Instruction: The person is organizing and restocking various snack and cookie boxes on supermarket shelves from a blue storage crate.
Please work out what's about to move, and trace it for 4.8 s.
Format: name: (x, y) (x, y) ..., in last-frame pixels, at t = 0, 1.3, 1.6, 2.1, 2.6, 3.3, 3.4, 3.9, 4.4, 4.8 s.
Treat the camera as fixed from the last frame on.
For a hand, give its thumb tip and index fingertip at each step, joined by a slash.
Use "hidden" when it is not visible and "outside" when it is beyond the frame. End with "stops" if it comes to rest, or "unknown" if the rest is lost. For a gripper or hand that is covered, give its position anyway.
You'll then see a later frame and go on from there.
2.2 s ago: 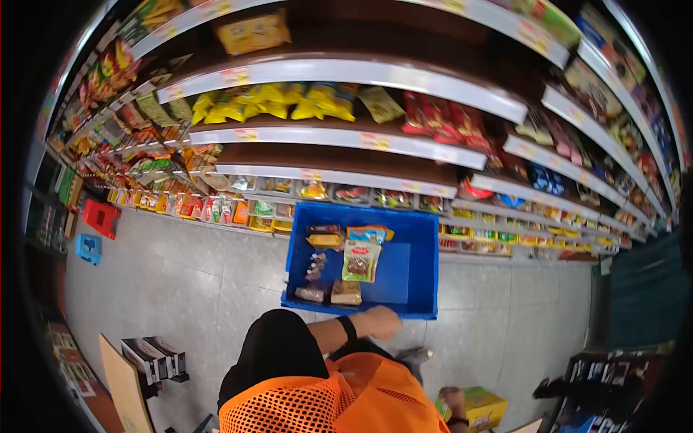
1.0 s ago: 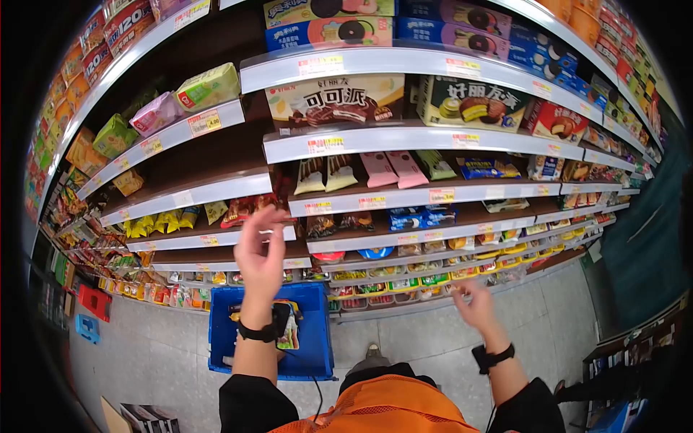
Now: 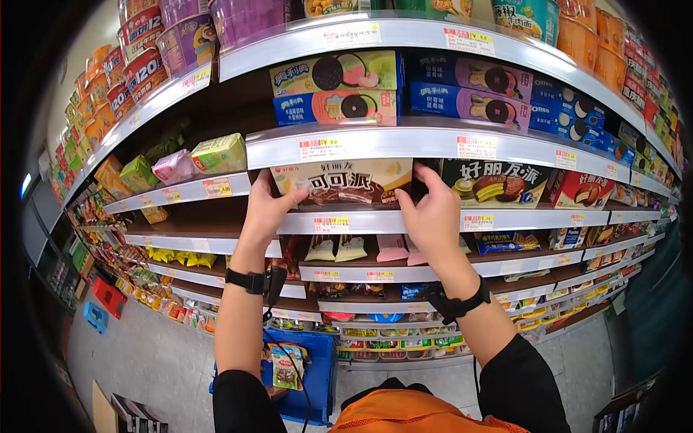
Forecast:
cream cocoa pie box: (342, 183) (271, 326) (264, 363) (311, 386) (324, 395) stops
left hand: (306, 184)/(289, 159) (223, 340)/(192, 329) (259, 381)/(240, 365) (315, 385)/(305, 382) (323, 393)/(315, 392) (308, 341)/(308, 335) (314, 318)/(315, 310) (435, 211)/(423, 177) (445, 186)/(428, 156) (442, 195)/(433, 159)
right hand: (396, 188)/(414, 160) (361, 300)/(373, 291) (364, 364)/(370, 361) (399, 376)/(404, 374) (423, 380)/(428, 380) (428, 336)/(431, 331) (453, 303)/(461, 293) (526, 202)/(556, 181) (523, 193)/(546, 171) (521, 199)/(544, 189)

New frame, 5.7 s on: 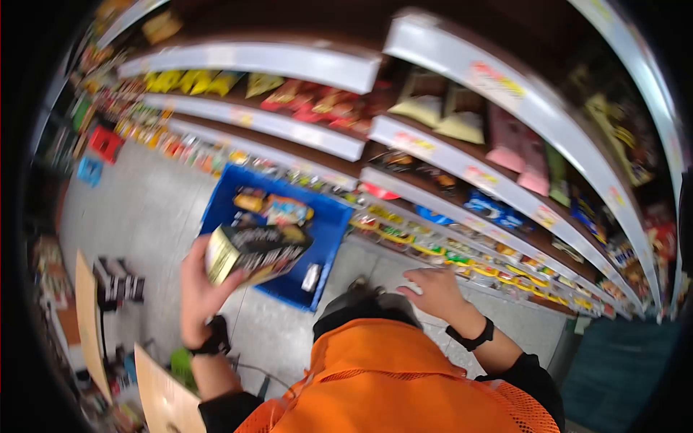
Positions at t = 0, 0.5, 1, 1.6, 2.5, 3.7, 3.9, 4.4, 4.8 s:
dark green pie box: (258, 252) (288, 254) (300, 268) (296, 275) stops
red chocolate pie box: (660, 238) (660, 238) (660, 238) (660, 238) (660, 238) (656, 264) (638, 306) (367, 313) (248, 249)
left hand: (241, 269)/(223, 237) (297, 260)/(280, 251) (305, 276)/(290, 262) (308, 246)/(300, 231) (615, 283)/(628, 274) (649, 262)/(662, 266) (635, 317)/(642, 323) (346, 349)/(325, 323) (258, 255)/(243, 242)
right hand: (400, 287)/(408, 276) (415, 294)/(420, 288) (437, 310)/(442, 306) (416, 284)/(420, 277) (619, 294)/(631, 290) (648, 271)/(652, 275) (631, 296)/(633, 287) (467, 306)/(492, 298) (387, 269)/(404, 272)

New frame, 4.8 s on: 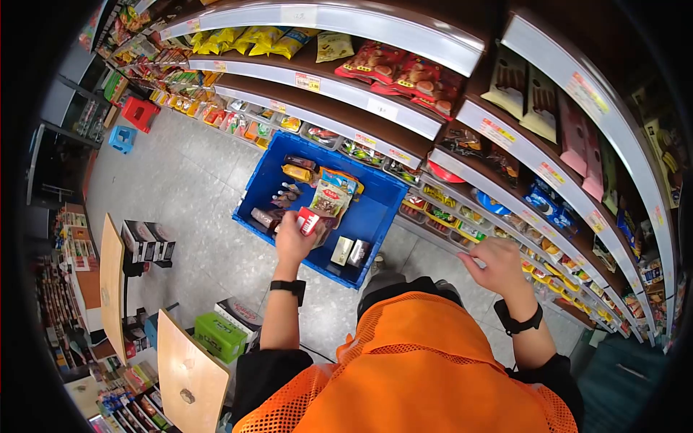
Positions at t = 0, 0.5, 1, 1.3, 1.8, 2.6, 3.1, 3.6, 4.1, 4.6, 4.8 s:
red chocolate pie box: (309, 222) (332, 235) (337, 237) (332, 240) stops
green and cream biscuit pack: hidden hidden hidden hidden (606, 260) (606, 260) (606, 258) (600, 251) (529, 300) (412, 266) (377, 233)
left hand: (318, 229)/(302, 214) (335, 239)/(327, 230) (341, 243)/(328, 234) (335, 241)/(325, 239) (367, 216)/(365, 206) (517, 318)/(520, 308) (504, 331)/(507, 320) (473, 317)/(475, 304) (491, 321)/(517, 276) (413, 279)/(409, 248) (381, 247)/(369, 224)
right hand: (465, 255)/(482, 260) (492, 266)/(502, 274) (498, 273)/(506, 282) (499, 271)/(507, 280) (507, 272)/(514, 281) (557, 350)/(559, 354) (602, 273)/(606, 259) (601, 260)/(606, 246) (542, 301)/(548, 278) (427, 268)/(413, 238) (427, 258)/(418, 230)

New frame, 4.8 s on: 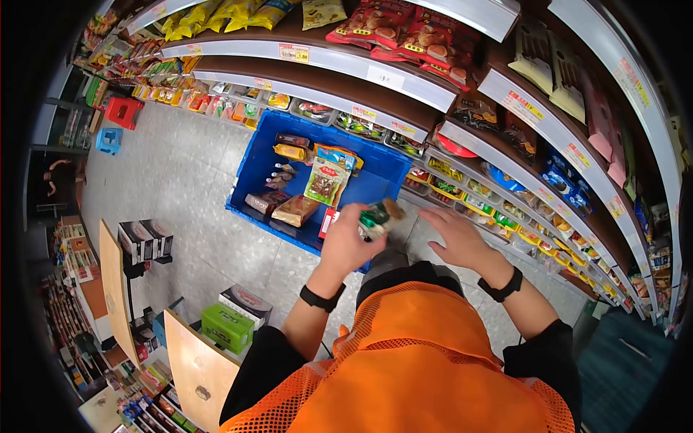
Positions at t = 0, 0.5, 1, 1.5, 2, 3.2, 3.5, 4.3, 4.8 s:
blue and brown Oreo pack: (577, 196) (577, 196) (577, 196) (577, 196) (577, 200) (466, 258) (386, 230) (364, 201) (381, 207)
left hand: (384, 233)/(369, 208) (372, 206)/(355, 193) (367, 212)/(361, 204) (381, 206)/(373, 195) (492, 257)/(491, 241) (461, 270)/(464, 245) (390, 239)/(381, 221) (380, 198)/(370, 201) (384, 217)/(380, 205)
right hand: (435, 242)/(423, 212) (480, 282)/(481, 267) (484, 292)/(485, 280) (521, 259)/(524, 245) (579, 216)/(596, 200) (470, 266)/(472, 242) (453, 242)/(451, 217) (508, 241)/(512, 230) (559, 194)/(573, 176)

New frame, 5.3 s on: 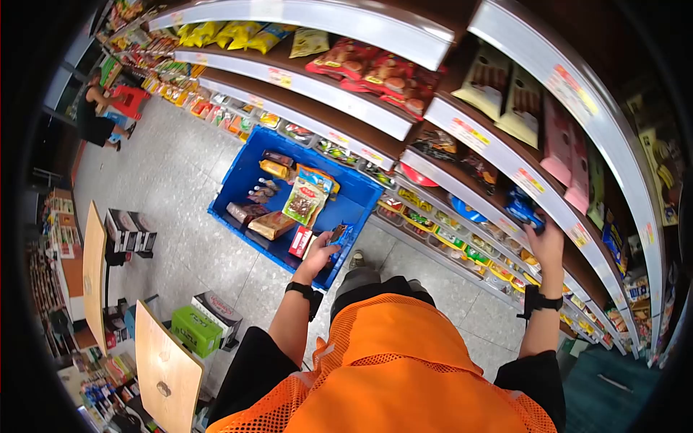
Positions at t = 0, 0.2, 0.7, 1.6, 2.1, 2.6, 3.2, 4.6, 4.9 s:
blue and brown Oreo pack: (339, 235) (322, 222) (336, 207) (345, 212) (322, 198) hidden hidden hidden hidden
blue and white Oreo pack: (526, 213) (533, 221) (428, 289) (404, 278) (373, 252) (333, 202) (352, 218) hidden hidden
red and dark brown snack pack: (480, 171) (480, 171) hidden hidden hidden hidden hidden (476, 169) (487, 196)
left hand: (336, 246)/(337, 236) (326, 228)/(324, 225) (339, 214)/(331, 209) (346, 222)/(349, 214) (358, 234)/(365, 231) (336, 211)/(328, 208) (350, 220)/(347, 218) (370, 266)/(362, 253) (415, 271)/(415, 247)
right hand: (521, 222)/(535, 205) (527, 229)/(539, 215) (440, 291)/(444, 277) (410, 285)/(412, 268) (378, 261)/(380, 244) (385, 255)/(388, 239) (415, 284)/(418, 273) (475, 173)/(486, 161) (488, 227)/(501, 216)

